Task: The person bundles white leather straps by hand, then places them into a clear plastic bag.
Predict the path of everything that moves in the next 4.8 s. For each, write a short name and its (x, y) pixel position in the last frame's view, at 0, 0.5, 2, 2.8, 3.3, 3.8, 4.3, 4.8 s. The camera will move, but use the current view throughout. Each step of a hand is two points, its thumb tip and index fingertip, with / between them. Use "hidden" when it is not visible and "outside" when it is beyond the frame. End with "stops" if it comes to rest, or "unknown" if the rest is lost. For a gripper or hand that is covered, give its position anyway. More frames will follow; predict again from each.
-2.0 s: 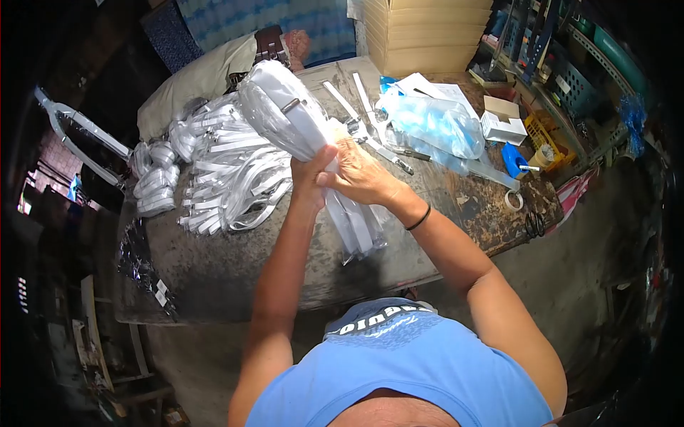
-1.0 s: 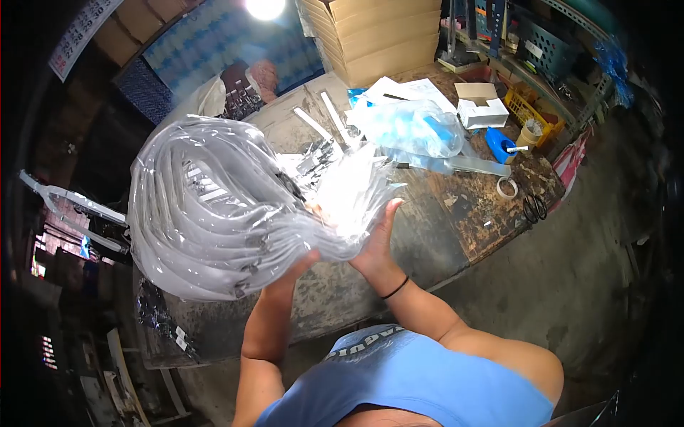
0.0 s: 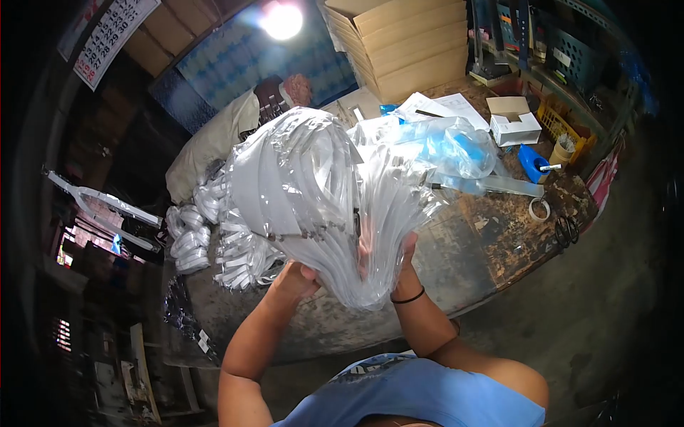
bundle of white straps: (331, 213) (338, 210) (334, 220) (310, 280) (271, 282) (289, 280) (366, 264) (435, 229)
left hand: (295, 271)/(352, 243) (290, 250)/(331, 237) (278, 249)/(323, 211) (286, 290)/(307, 261) (243, 296)/(265, 265) (275, 273)/(298, 262) (355, 262)/(357, 244) (438, 230)/(412, 209)
right hand: (421, 232)/(364, 215) (439, 245)/(379, 212) (373, 258)/(366, 236) (299, 263)/(311, 241) (277, 258)/(285, 238) (279, 286)/(299, 258) (376, 268)/(369, 256) (447, 237)/(434, 223)

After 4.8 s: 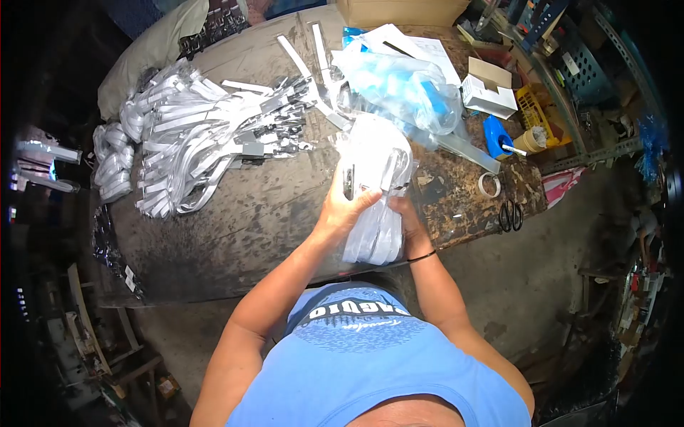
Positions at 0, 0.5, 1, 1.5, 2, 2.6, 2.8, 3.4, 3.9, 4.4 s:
bundle of white straps: (376, 187) (406, 180) (439, 174) (446, 169) (449, 176) (462, 180) (462, 180) (475, 177) (482, 178) (483, 177)
left hand: (382, 193)/(355, 156) (410, 176)/(392, 152) (450, 169)/(431, 140) (451, 167)/(436, 136) (449, 168)/(437, 141) (461, 177)/(444, 148) (462, 180)/(451, 146) (482, 177)/(464, 138) (481, 179)/(467, 144) (488, 174)/(473, 139)
right hand: (389, 199)/(376, 175) (414, 188)/(395, 170) (442, 184)/(432, 165) (455, 179)/(437, 163) (453, 182)/(444, 165) (467, 187)/(453, 170) (468, 187)/(454, 169) (477, 190)/(460, 168) (487, 181)/(472, 165) (478, 176)/(472, 165)

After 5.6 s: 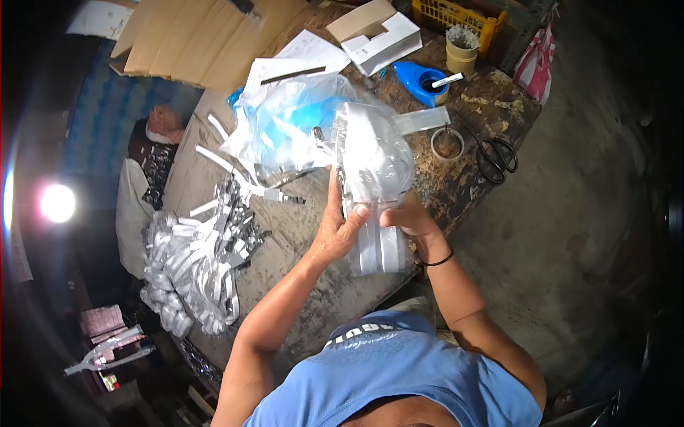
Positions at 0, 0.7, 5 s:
bundle of white straps: (374, 184) (349, 226) hidden
clear plastic bag: (294, 121) (294, 121) (307, 126)
left hand: (368, 208)/(335, 167) (342, 247)/(313, 206) (310, 106)/(297, 105)
right hand: (384, 215)/(367, 176) (348, 244)/(342, 201) unknown

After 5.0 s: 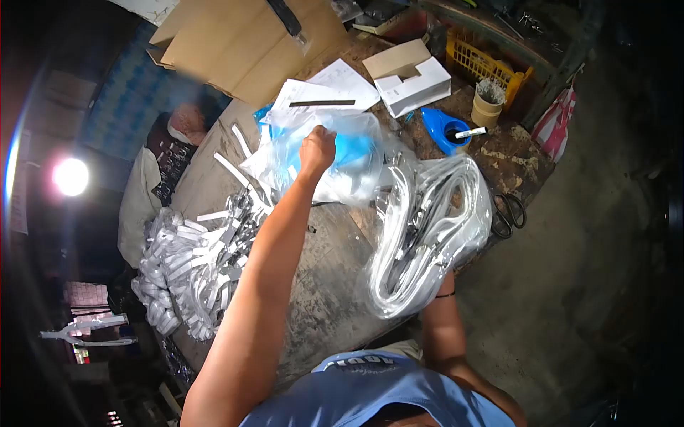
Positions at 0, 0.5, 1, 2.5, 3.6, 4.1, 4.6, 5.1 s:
bundle of white straps: hidden hidden (356, 246) (329, 245) (301, 274) (292, 270) (282, 293) (222, 323)
clear plastic bag: (329, 157) (312, 190) (335, 215) (334, 259) (321, 293) (236, 338) (230, 341) (217, 316)
left hand: (337, 139)/(324, 135) (322, 148)/(309, 153) (353, 183)/(350, 175) (355, 340)/(354, 332) (338, 372)/(340, 367) (210, 326)/(221, 330) (184, 306)/(197, 309) (171, 310)/(184, 316)

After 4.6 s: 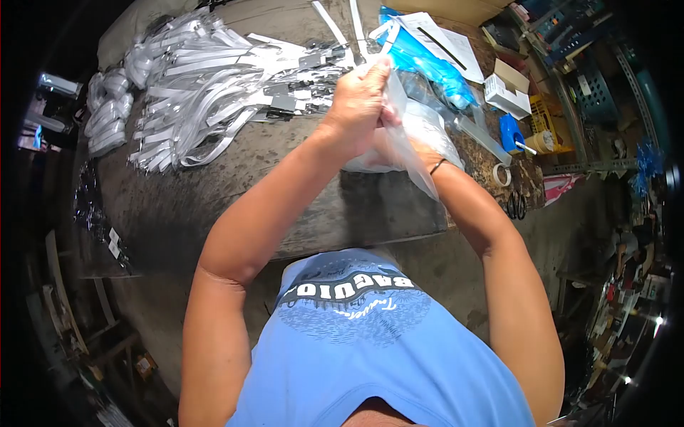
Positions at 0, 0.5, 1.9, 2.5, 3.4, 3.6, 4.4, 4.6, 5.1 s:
bundle of white straps: (411, 139) (376, 115) (334, 154) (358, 188) hidden hidden (275, 285) (283, 280) (288, 229)
clear plastic bag: (404, 139) (376, 105) (387, 99) (304, 174) (287, 187) (369, 223) (386, 238) (395, 242) (323, 131)
left hand: (385, 57)/(390, 76) (327, 45)/(329, 68) (366, 110)/(364, 77) (329, 211)/(319, 174) (362, 148)/(371, 117) (378, 193)/(410, 172) (294, 238)/(355, 229) (240, 341)/(259, 268) (297, 224)/(310, 189)
right hand: (364, 137)/(361, 122) (394, 129)/(386, 112) (356, 104)/(361, 85) (317, 174)/(313, 168) (375, 207)/(380, 127) (356, 223)/(332, 174) (369, 221)/(356, 190) (373, 219)/(360, 190) (277, 179)/(231, 154)

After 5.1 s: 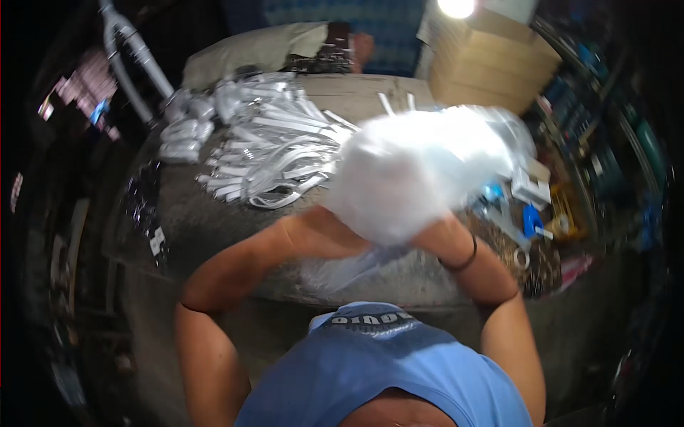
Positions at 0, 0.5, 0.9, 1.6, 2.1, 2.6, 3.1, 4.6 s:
bundle of white straps: (375, 234) (419, 148) (459, 196) (440, 122) (412, 136) (362, 214) (390, 211) (273, 210)
clear plastic bag: (401, 187) (363, 65) (434, 112) (416, 81) (386, 110) (344, 206) (355, 173) (272, 200)
left hand: (371, 244)/(386, 222) (391, 59)/(397, 87) (446, 107)/(436, 111) (411, 56)/(408, 55) (380, 96)/(370, 110) (326, 189)/(351, 195) (367, 164)/(368, 157) (280, 175)/(277, 170)
right hand: (365, 212)/(344, 186) (607, 96)/(620, 73) (451, 164)/(477, 122) (440, 130)/(510, 121) (432, 144)/(465, 126) (387, 237)/(394, 206) (401, 212)/(383, 216) (272, 137)/(292, 108)

